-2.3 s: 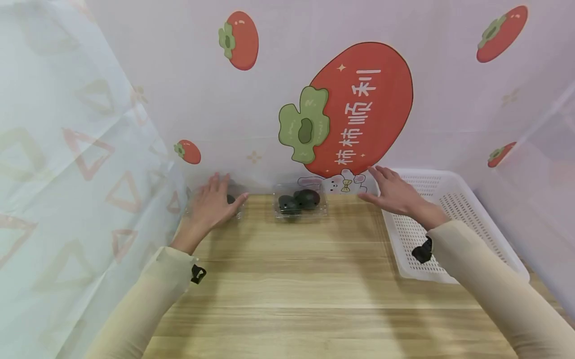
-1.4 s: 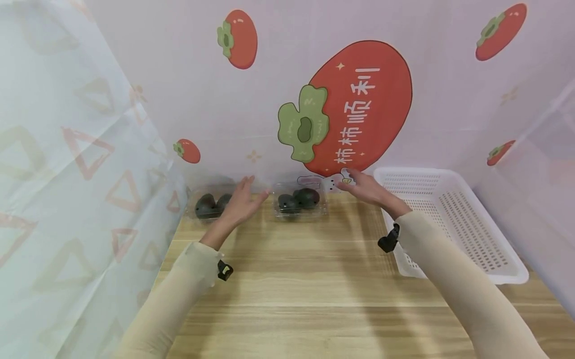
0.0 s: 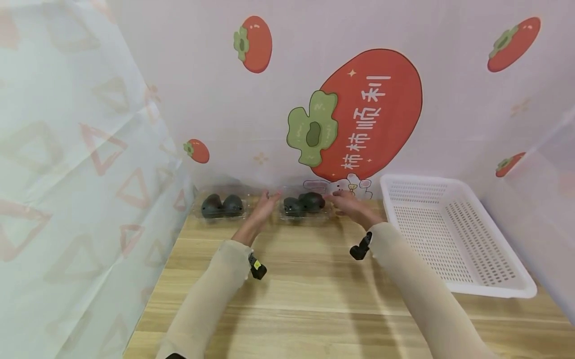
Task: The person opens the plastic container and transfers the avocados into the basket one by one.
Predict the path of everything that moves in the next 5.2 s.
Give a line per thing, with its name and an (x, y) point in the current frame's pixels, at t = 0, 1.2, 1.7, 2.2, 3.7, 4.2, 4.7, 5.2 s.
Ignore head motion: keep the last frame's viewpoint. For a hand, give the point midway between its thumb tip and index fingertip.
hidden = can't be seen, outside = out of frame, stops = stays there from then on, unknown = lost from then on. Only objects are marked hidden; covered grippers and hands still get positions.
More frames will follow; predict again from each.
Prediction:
clear plastic clamshell container with two avocados: (305, 203) (303, 204) (303, 204) (303, 205) (301, 225) (301, 231) stops
left hand: (274, 191) (284, 197) (284, 198) (283, 199) (279, 218) (279, 224) stops
right hand: (328, 196) (322, 201) (323, 202) (325, 205) (323, 225) (323, 230) (326, 228) (332, 226)

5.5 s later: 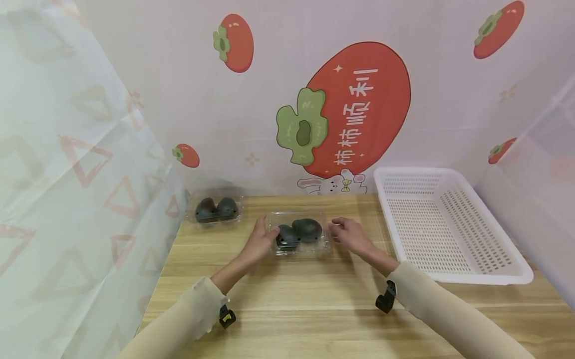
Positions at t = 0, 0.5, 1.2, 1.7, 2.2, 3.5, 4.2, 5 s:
left hand: (271, 221) (285, 219) (308, 233) (319, 242) (325, 248) stops
right hand: (331, 224) (335, 229) (338, 242) (334, 253) (330, 256) stops

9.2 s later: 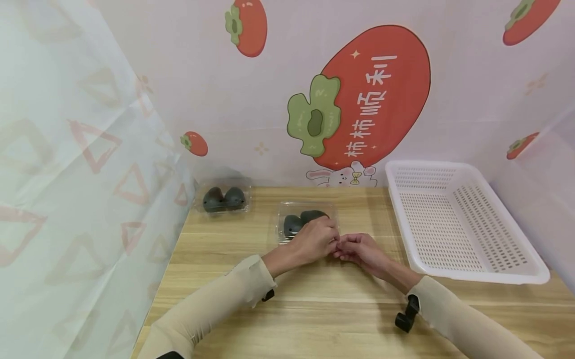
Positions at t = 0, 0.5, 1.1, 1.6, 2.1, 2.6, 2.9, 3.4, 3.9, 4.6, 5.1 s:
left hand: (339, 244) (331, 230) (302, 215) (277, 213) (271, 223) (274, 238) (276, 244) (281, 250) stops
right hand: (336, 247) (341, 245) (345, 233) (337, 229) (323, 234) (309, 232) (302, 232) (291, 236) (288, 235) (283, 238) (282, 238)

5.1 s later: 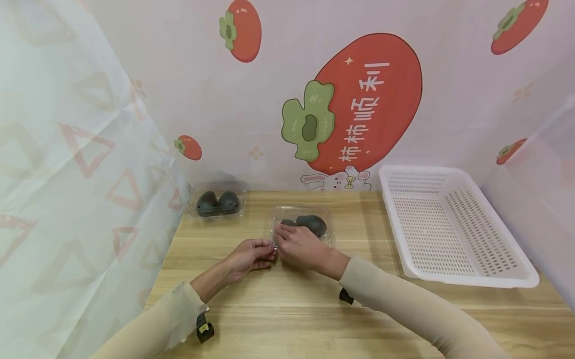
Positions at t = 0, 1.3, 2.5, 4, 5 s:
right hand: (276, 242) (279, 245) (281, 245) (279, 230) (307, 203)

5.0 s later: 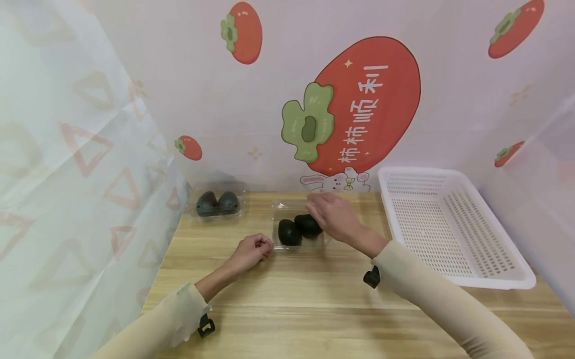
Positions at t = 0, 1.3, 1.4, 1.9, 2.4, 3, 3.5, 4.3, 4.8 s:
left hand: (272, 249) (274, 229) (276, 228) (282, 225) (283, 225) (285, 227) (286, 232) (288, 236) (288, 237)
right hand: (306, 204) (314, 184) (314, 184) (317, 178) (318, 173) (321, 168) (326, 170) (325, 181) (326, 193)

